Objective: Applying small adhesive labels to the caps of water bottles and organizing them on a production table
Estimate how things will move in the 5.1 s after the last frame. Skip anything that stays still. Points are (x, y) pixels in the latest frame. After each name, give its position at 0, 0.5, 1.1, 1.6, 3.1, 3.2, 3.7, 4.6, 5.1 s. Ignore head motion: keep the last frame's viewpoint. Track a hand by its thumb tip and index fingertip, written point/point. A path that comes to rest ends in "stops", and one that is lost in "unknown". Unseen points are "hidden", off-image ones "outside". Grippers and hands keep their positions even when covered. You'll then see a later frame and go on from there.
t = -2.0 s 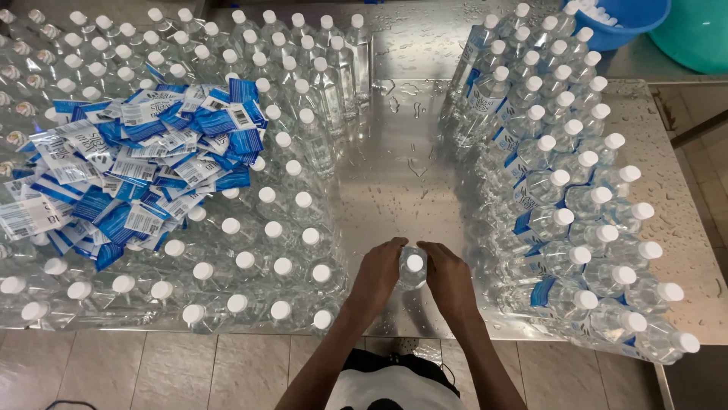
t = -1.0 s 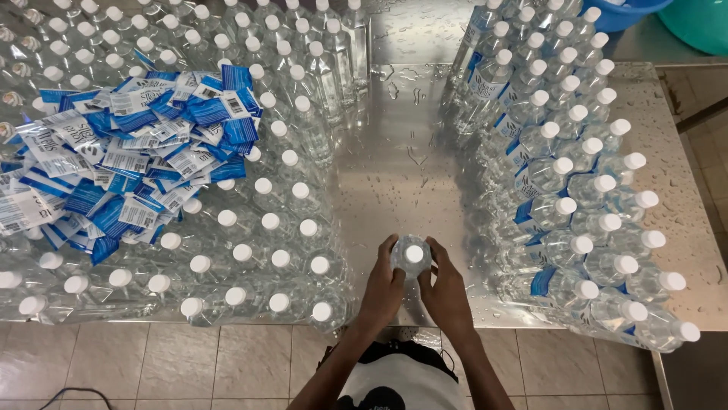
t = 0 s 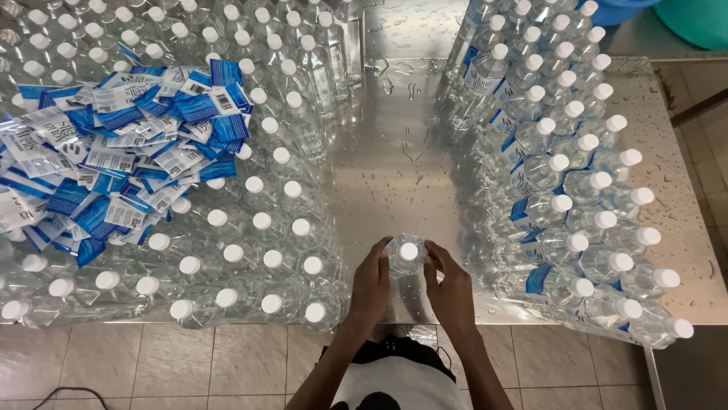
left hand: (385, 250)/(390, 235) (381, 243)/(385, 227) (395, 246)/(392, 230) (401, 275)/(380, 240) (427, 267)/(404, 234) (428, 267)/(406, 235) (427, 272)/(402, 237) (377, 264)/(380, 243) (377, 251)/(386, 240)
right hand: (429, 259)/(426, 243) (433, 250)/(424, 235) (421, 270)/(423, 245) (404, 276)/(419, 238) (429, 257)/(424, 246) (428, 251)/(423, 242) (429, 249)/(420, 239) (417, 252)/(410, 235) (420, 245)/(410, 230)

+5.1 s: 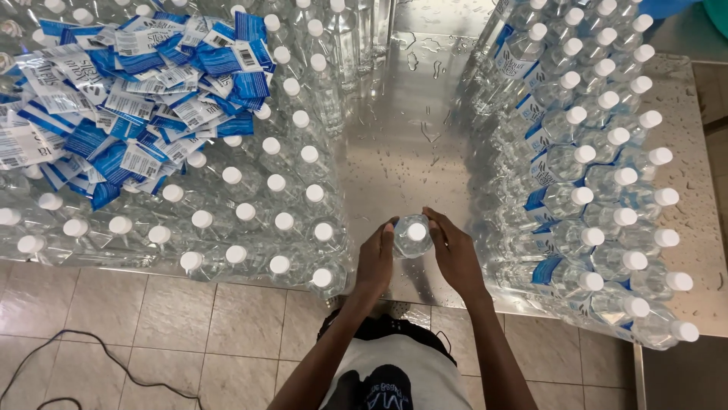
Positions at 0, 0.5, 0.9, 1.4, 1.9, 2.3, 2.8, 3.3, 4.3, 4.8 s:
clear water bottle with white cap: (412, 236) (413, 235) (413, 237) (413, 237) (410, 238) (405, 240) (412, 222) (493, 108) (503, 95) (503, 95)
blue and white label sleeve: hidden hidden hidden hidden hidden hidden hidden (489, 107) (506, 91) (506, 91)
left hand: (388, 227)/(399, 217) (392, 223)/(402, 211) (406, 253)/(398, 217) (418, 256)/(400, 217) (437, 263)/(404, 211) (425, 263)/(394, 221) (433, 241)/(398, 208) (378, 299)/(385, 273) (216, 205)/(229, 186) (175, 143)/(178, 122)
right hand: (433, 224)/(425, 209) (435, 218)/(423, 216) (436, 243)/(433, 219) (439, 250)/(435, 232) (434, 247)/(433, 241) (440, 243)/(438, 237) (417, 216)/(423, 203) (499, 86)/(508, 69) (321, 89)/(316, 46) (341, 277)/(333, 256)

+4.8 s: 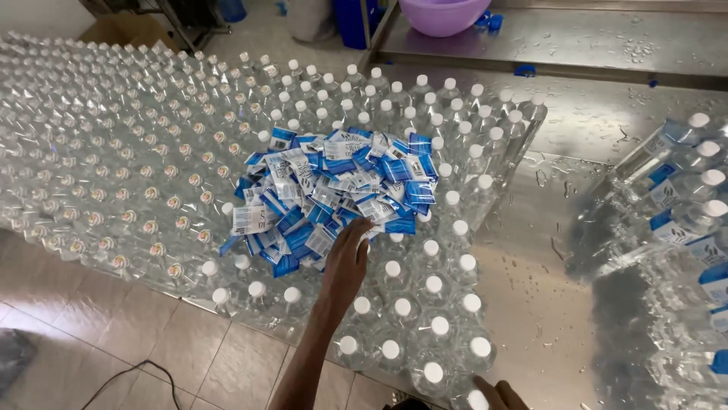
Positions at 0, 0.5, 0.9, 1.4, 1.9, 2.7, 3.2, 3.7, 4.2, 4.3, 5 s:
clear water bottle with white cap: (470, 396) (525, 388) (554, 384) (648, 408) stops
blue and white label sleeve: hidden hidden (378, 187) (598, 369) outside outside outside outside outside outside outside
left hand: (366, 242)/(373, 225) (404, 216)/(423, 201) (358, 184)/(352, 186) (576, 338)/(585, 338) (600, 366)/(606, 407) outside (597, 403)/(595, 404) outside outside outside outside/(622, 409)
right hand: (480, 400)/(474, 373) (528, 392)/(540, 371) (554, 381)/(566, 359) (621, 341)/(609, 356) (665, 388)/outside outside outside outside outside outside outside

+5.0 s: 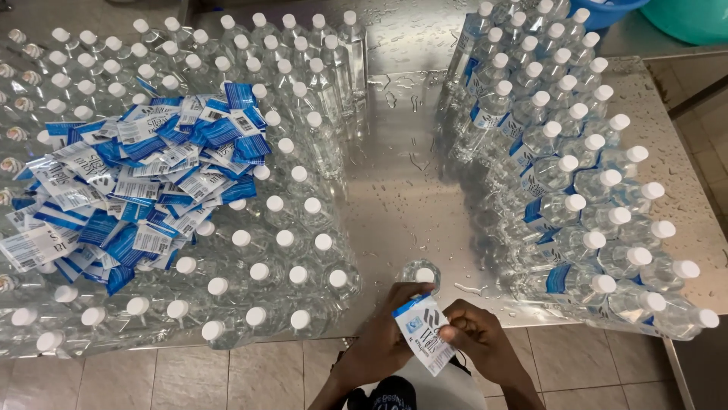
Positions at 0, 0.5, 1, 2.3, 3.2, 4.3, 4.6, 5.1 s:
blue and white label sleeve: (425, 331) (432, 280) (430, 275) (421, 267) (408, 271) hidden hidden hidden
left hand: (426, 341)/(434, 287) (415, 279)/(415, 252) (426, 271)/(433, 260) (406, 274)/(415, 248) (404, 290)/(398, 259) (397, 290)/(399, 260) (395, 285)/(400, 261) (392, 274)/(397, 271)
right hand: (441, 329)/(442, 333) (444, 318)/(427, 314) (443, 312)/(416, 302) (441, 282)/(438, 271) (437, 289)/(434, 262) (441, 294)/(439, 272) (441, 294)/(439, 274) (445, 297)/(442, 279)

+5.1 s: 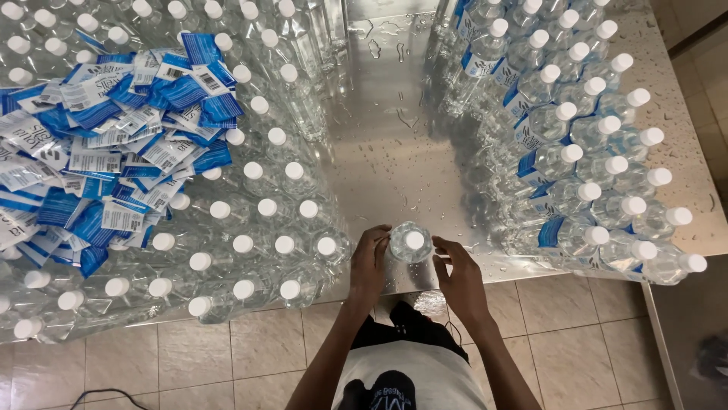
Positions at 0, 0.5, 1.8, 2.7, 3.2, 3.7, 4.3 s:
clear water bottle with white cap: (411, 244) (408, 241) (484, 112) (482, 102) stops
clear water bottle with white cap: (331, 249) (331, 249) (331, 249) (366, 245) (402, 231) (412, 229) (412, 229)
blue and white label sleeve: hidden hidden hidden hidden hidden outside (395, 280)
left hand: (383, 237)/(388, 233) (381, 233)/(386, 233) (367, 302)/(371, 285) (171, 170)/(168, 144) (203, 118)/(212, 111) outside (364, 225)/(376, 256)
right hand: (437, 257)/(434, 239) (431, 252)/(430, 249) (493, 91)/(490, 66) (359, 246)/(371, 235) (401, 233)/(411, 208) (405, 239)/(420, 192) (368, 267)/(387, 285)

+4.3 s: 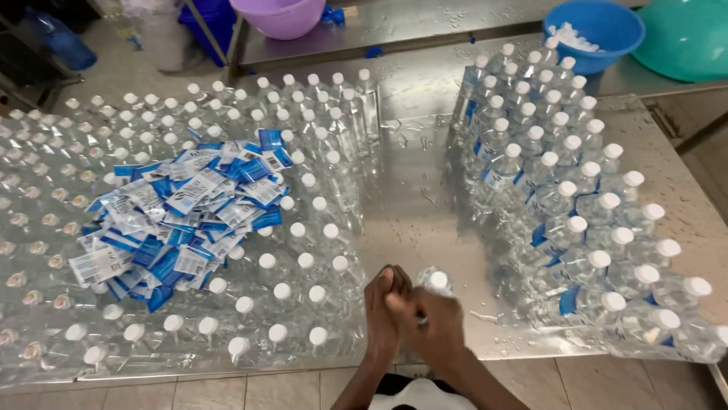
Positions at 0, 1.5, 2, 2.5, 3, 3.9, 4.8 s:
blue and white label sleeve: (416, 318) (428, 322) (446, 324) (419, 352) (434, 334) (453, 324) (436, 281)
left hand: (391, 269)/(400, 298) (428, 313)/(421, 310) (428, 307)/(432, 310) (431, 300)/(423, 342) (427, 293)/(416, 322) (441, 324)/(432, 293) (438, 276)/(442, 266)
right hand: (393, 301)/(409, 323) (438, 323)/(442, 323) (465, 307)/(467, 318) (395, 367)/(420, 387) (425, 339)/(432, 327) (470, 327)/(470, 334) (450, 310)/(434, 298)

